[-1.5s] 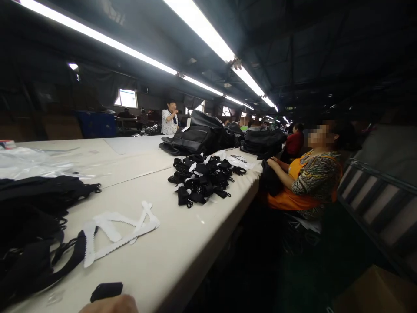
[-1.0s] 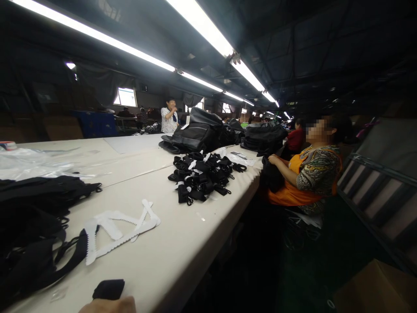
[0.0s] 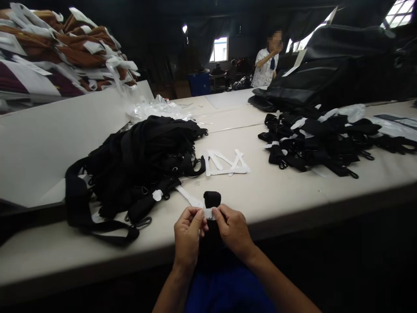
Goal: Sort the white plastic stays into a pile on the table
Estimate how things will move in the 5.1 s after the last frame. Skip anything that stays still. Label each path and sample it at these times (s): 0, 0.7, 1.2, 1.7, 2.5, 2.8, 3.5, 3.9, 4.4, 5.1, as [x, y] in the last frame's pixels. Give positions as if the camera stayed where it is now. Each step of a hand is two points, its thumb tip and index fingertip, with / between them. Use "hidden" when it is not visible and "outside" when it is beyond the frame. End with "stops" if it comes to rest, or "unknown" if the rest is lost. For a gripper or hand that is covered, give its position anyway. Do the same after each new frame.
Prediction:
folded black strap with white band: [211, 215] [259, 189] [273, 151] stops
white serrated plastic stay: [229, 171] [229, 171] [229, 171] [229, 171] [229, 171] [236, 176] [221, 198] stops
white serrated plastic stay: [242, 160] [242, 160] [242, 160] [239, 162] [248, 157] [244, 177] [199, 171] [197, 173] [218, 173] [214, 175]
white serrated plastic stay: [216, 161] [216, 161] [216, 161] [216, 161] [216, 161] [216, 161] [216, 161] [212, 161] [225, 162] [222, 169]
right hand: [213, 209]/[218, 222] [273, 173]/[269, 173] [276, 129]/[272, 128] [240, 160]/[241, 160] [245, 149]/[244, 156] [234, 163]/[234, 170] [213, 150]/[218, 152] [211, 151]/[214, 154] [224, 141]/[219, 149] [221, 148]/[221, 155]

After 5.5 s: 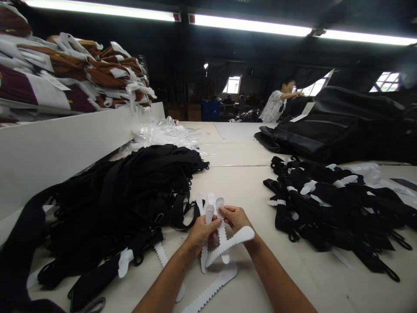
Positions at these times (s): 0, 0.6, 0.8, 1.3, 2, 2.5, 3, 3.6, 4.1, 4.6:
white serrated plastic stay: [212, 290] [212, 290] [212, 290] [212, 290] [212, 290] [212, 290] [212, 290] [212, 290] [212, 290] [205, 300]
white serrated plastic stay: [228, 244] [220, 244] [218, 248] [209, 243] [223, 233] [223, 237] [229, 233] hidden hidden hidden
left hand: [223, 217]/[220, 222] [223, 215]/[220, 218] [224, 218]/[222, 217] [219, 213]/[216, 215] [222, 217]/[211, 200] [228, 218]/[226, 223] [229, 219]/[225, 224] [222, 213]/[220, 218] [210, 204]/[212, 210] [191, 199]/[194, 198]
right hand: [218, 208]/[219, 214] [223, 205]/[224, 211] [222, 205]/[230, 213] [230, 204]/[229, 210] [229, 203]/[239, 214] [228, 203]/[233, 213] [227, 203]/[235, 214] [220, 208]/[220, 213] [236, 202]/[241, 204] [221, 291]/[214, 269]

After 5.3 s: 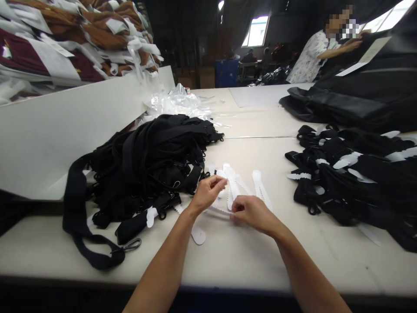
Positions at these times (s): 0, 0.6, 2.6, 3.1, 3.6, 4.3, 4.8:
white serrated plastic stay: [220, 213] [238, 198] [241, 176] [242, 179] [250, 196] [235, 200] hidden
left hand: [227, 181]/[228, 183] [245, 194]/[248, 199] unknown
right hand: [233, 216]/[235, 216] [250, 179]/[249, 189] [237, 181]/[244, 187] [241, 178]/[247, 185] [244, 179]/[245, 188] [248, 179]/[247, 188] [261, 173]/[258, 182]

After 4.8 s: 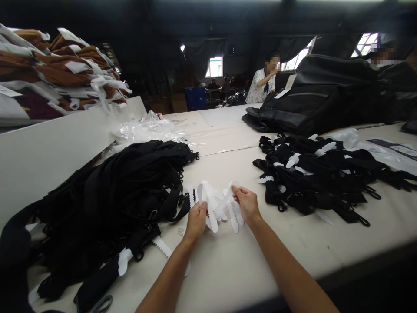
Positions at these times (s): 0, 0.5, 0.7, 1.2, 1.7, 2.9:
left hand: [208, 200]/[209, 209] [211, 203]/[207, 200] [211, 203]/[209, 201] [224, 209]/[227, 218] [219, 208]/[219, 217] [140, 243]/[145, 243]
right hand: [231, 184]/[232, 193] [225, 205]/[228, 202] [225, 198]/[228, 201] [218, 198]/[220, 204] [214, 205]/[219, 211] [215, 208]/[218, 209]

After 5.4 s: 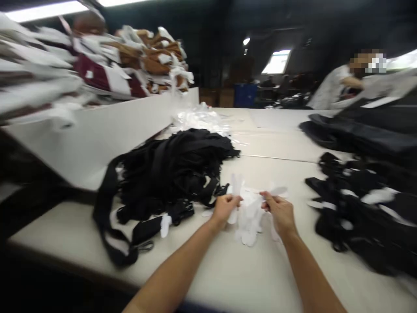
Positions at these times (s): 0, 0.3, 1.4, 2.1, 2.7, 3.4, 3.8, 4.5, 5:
left hand: [245, 195]/[244, 202] [250, 199]/[252, 208] [259, 209]/[255, 214] [257, 207]/[251, 212] [259, 208]/[254, 209] [261, 215]/[253, 212] [254, 206]/[249, 206] [244, 199]/[241, 204] [263, 213]/[263, 221]
right hand: [261, 190]/[261, 189] [258, 197]/[259, 195] [259, 197]/[258, 204] [258, 198]/[257, 203] [261, 198]/[260, 202] [259, 197]/[261, 201] [279, 194]/[278, 197] [291, 193]/[292, 198] [268, 195]/[263, 195]

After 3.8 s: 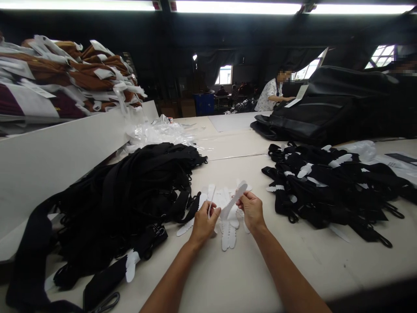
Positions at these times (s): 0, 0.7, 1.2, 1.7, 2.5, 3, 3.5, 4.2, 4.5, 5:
left hand: [220, 208]/[217, 209] [211, 205]/[210, 211] [228, 212]/[230, 220] [230, 215]/[231, 218] [227, 222]/[231, 219] [212, 208]/[216, 208] [212, 207]/[214, 206] [211, 203]/[209, 206] [197, 194]/[196, 197] [160, 196]/[159, 189]
right hand: [238, 191]/[239, 193] [246, 187]/[249, 191] [228, 195]/[226, 195] [236, 192]/[238, 194] [240, 190]/[241, 190] [236, 192]/[238, 187] [219, 208]/[213, 209] [224, 202]/[229, 207] [260, 183]/[258, 190] [248, 191]/[246, 192]

